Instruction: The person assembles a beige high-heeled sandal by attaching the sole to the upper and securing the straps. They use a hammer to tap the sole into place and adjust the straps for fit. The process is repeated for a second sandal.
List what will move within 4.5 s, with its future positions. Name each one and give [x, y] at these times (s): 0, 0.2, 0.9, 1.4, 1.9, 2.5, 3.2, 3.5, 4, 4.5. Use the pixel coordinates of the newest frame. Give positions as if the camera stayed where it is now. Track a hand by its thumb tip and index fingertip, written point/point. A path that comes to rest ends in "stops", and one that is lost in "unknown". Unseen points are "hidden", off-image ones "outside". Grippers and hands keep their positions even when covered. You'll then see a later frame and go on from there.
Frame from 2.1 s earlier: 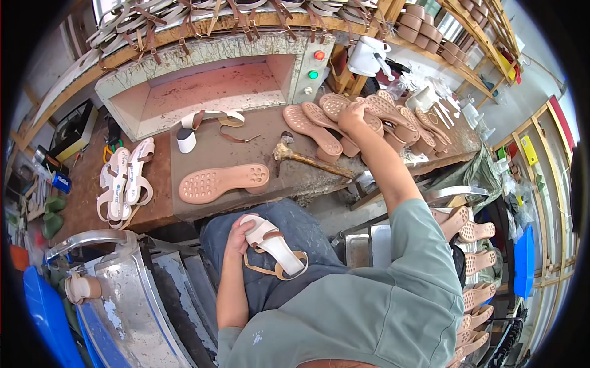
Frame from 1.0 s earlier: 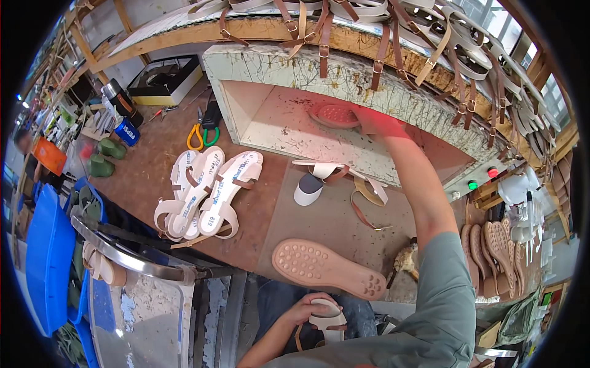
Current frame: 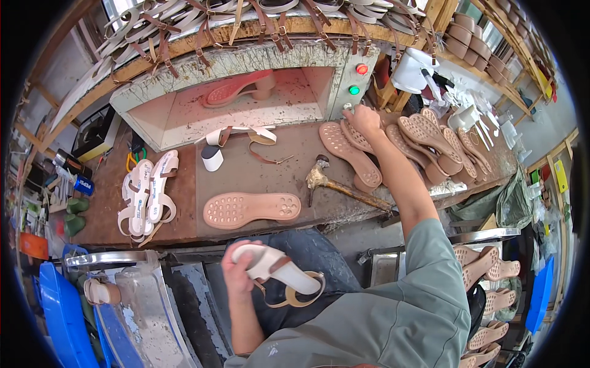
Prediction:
beige strappy sandal upper: [279, 269] [267, 274] [276, 270] [312, 268] [307, 255] [295, 259] [298, 261] [302, 265] [304, 269] [302, 277]
tan block-heel sole: [252, 209] [252, 209] [252, 209] [255, 204] [276, 236] [282, 252] [291, 260] [295, 264] [293, 270] [289, 280]
left hand: [250, 253]/[248, 242] [231, 257]/[229, 246] [239, 243]/[241, 231] [222, 212]/[200, 209] [271, 234]/[266, 216] [281, 258]/[273, 229] [285, 255]/[277, 234] [288, 256]/[281, 233] [292, 257]/[285, 233] [289, 262]/[284, 242]
right hand: [346, 112]/[358, 115] [344, 111]/[355, 114] [297, 262]/[280, 254] [320, 264]/[306, 262] [318, 254]/[309, 253] [314, 267]/[308, 263] [320, 269]/[315, 267] [323, 271]/[317, 268] [320, 276]/[315, 273] [319, 279]/[312, 275]

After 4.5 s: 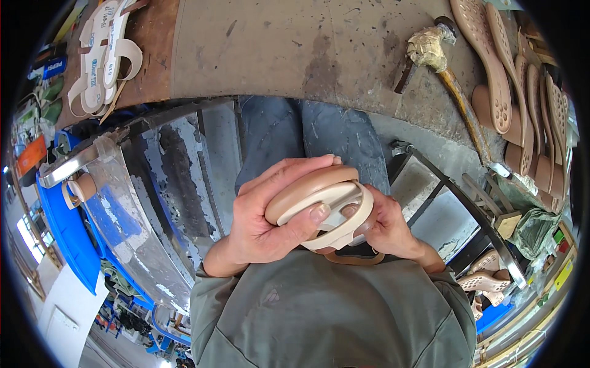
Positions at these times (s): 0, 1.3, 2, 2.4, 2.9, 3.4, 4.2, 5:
beige strappy sandal upper: [332, 216] [345, 230] [330, 258] [300, 279] [366, 280] [350, 256] [343, 257] [351, 261]
tan block-heel sole: [310, 189] [321, 198] [301, 231] [308, 260] [346, 248] [313, 237] [316, 252] [326, 255]
left hand: [323, 207]/[327, 157] [317, 283]/[302, 215] [288, 276]/[251, 247] [280, 294]/[280, 275] [217, 271]/[249, 224] [264, 212]/[311, 191] [304, 259]/[323, 200] [342, 282]/[337, 202]
right hand: [353, 210]/[346, 200] [364, 221]/[356, 194] [352, 240]/[342, 214] [325, 262]/[323, 245] [438, 271]/[425, 238] [332, 272]/[361, 229] [335, 273]/[359, 232] [342, 271]/[372, 244]

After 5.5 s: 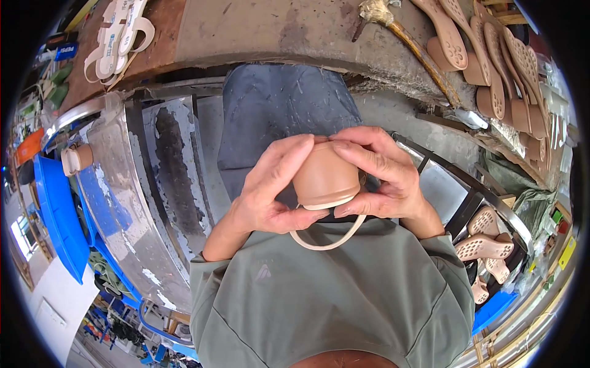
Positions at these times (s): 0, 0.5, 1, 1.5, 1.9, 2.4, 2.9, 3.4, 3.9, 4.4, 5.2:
beige strappy sandal upper: [327, 206] [318, 234] [303, 236] [283, 245] [293, 240] [301, 244] [322, 252] [336, 247] [347, 208] [340, 222] [252, 220]
tan block-heel sole: [325, 173] [293, 159] [268, 176] [283, 173] [284, 173] [297, 181] [310, 179] [307, 196] [324, 189] [313, 187] [296, 205]
left hand: [323, 207]/[314, 138] [276, 195]/[323, 94] [257, 246]/[265, 118] [256, 225]/[265, 179] [276, 217]/[267, 180] [309, 236]/[290, 192] [315, 227]/[313, 200] [249, 206]/[246, 101] [314, 248]/[307, 213] [309, 232]/[298, 213] [252, 229]/[253, 169]
right hand: [341, 215]/[335, 147] [335, 198]/[324, 109] [302, 209]/[287, 141] [327, 195]/[240, 122] [322, 206]/[249, 128] [352, 230]/[251, 122] [341, 200]/[270, 127] [361, 229]/[310, 90] [377, 151]/[324, 89] [357, 182]/[322, 102] [315, 202]/[266, 127]

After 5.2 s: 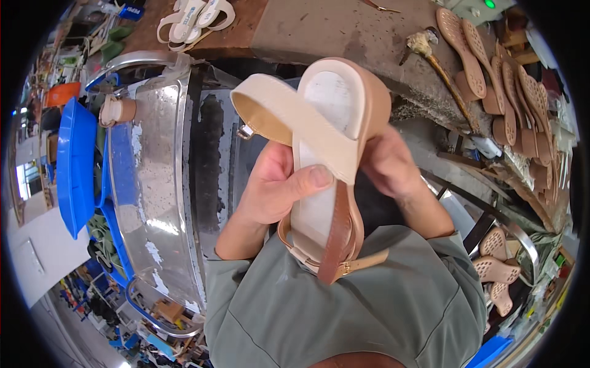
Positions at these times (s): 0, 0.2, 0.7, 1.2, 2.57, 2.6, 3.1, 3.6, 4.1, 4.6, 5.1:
beige strappy sandal upper: [318, 166] [321, 174] [344, 171] [370, 155] [415, 157] [418, 163] [417, 194] [408, 186] [353, 128] [363, 164] [379, 166]
tan block-heel sole: [360, 156] [354, 174] [374, 168] [399, 158] [407, 114] [409, 121] [404, 144] [397, 134] [376, 111] [387, 163] [402, 161]
left hand: [321, 168]/[325, 126] [319, 182]/[326, 135] [342, 175]/[344, 136] [375, 171]/[366, 124] [403, 174]/[403, 155] [403, 185]/[406, 162] [408, 175]/[416, 125] [405, 151]/[416, 131] [288, 76]/[284, 46] [360, 169]/[349, 60] [379, 164]/[393, 67]
right hand: [382, 145]/[339, 100] [360, 192]/[317, 137] [376, 207]/[335, 136] [407, 205]/[344, 136] [440, 134]/[428, 51] [438, 145]/[431, 56] [414, 183]/[416, 118] [410, 173]/[407, 108] [439, 180]/[423, 145] [401, 170]/[389, 186] [406, 183]/[397, 198]

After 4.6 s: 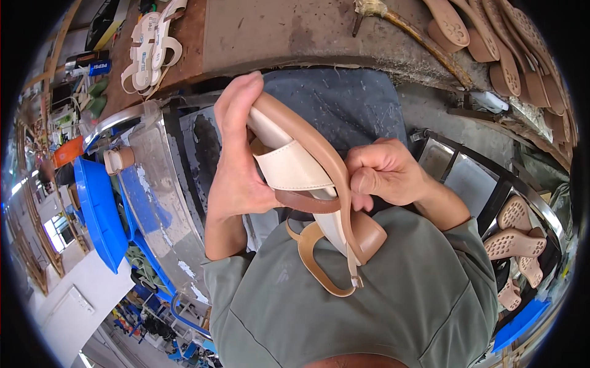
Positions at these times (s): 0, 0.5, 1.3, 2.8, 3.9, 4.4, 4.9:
beige strappy sandal upper: [304, 184] [311, 189] [316, 188] [314, 188] [333, 177] [345, 178] [333, 170]
tan block-heel sole: [334, 175] [340, 176] [357, 175] [346, 174] [295, 164] [311, 144] [291, 144]
left hand: [314, 182]/[253, 79] [327, 176]/[277, 80] [330, 179]/[302, 88] [331, 180]/[270, 75] [239, 131]/[333, 87] [288, 140]/[381, 112] [247, 67]/[340, 51]
right hand: [350, 179]/[350, 194] [349, 201]/[352, 211] [338, 140]/[361, 171] [352, 226]/[349, 215] [324, 136]/[288, 58] [337, 161]/[304, 96] [315, 164]/[288, 33]

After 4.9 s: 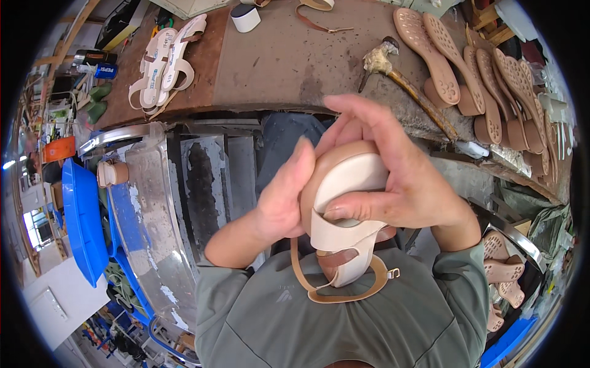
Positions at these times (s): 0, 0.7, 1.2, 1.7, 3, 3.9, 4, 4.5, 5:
beige strappy sandal upper: [348, 221] [336, 219] [333, 222] [334, 155] [302, 224] [277, 224] [279, 224] [309, 270] [303, 271]
tan block-heel sole: [316, 198] [318, 206] [327, 214] [323, 126] [328, 238] [303, 223] [306, 221] [340, 272] [335, 282]
hammer with taped head: [403, 83] [403, 83] [403, 83] [403, 83] [403, 83] [404, 90] [439, 147] [412, 272] [399, 286]
left hand: [297, 132]/[356, 115] [318, 175]/[336, 134] [322, 168]/[330, 135] [291, 167]/[306, 124] [322, 265]/[301, 180] [266, 203]/[293, 197] [269, 205]/[294, 197] [320, 269]/[333, 243] [322, 282]/[331, 227]
right hand: [333, 214]/[327, 103] [334, 182]/[329, 133] [336, 181]/[335, 158] [429, 107]/[415, 84] [331, 248]/[346, 268] [387, 69]/[379, 46] [467, 125]/[455, 98] [389, 306]/[407, 295] [373, 314]/[381, 318]

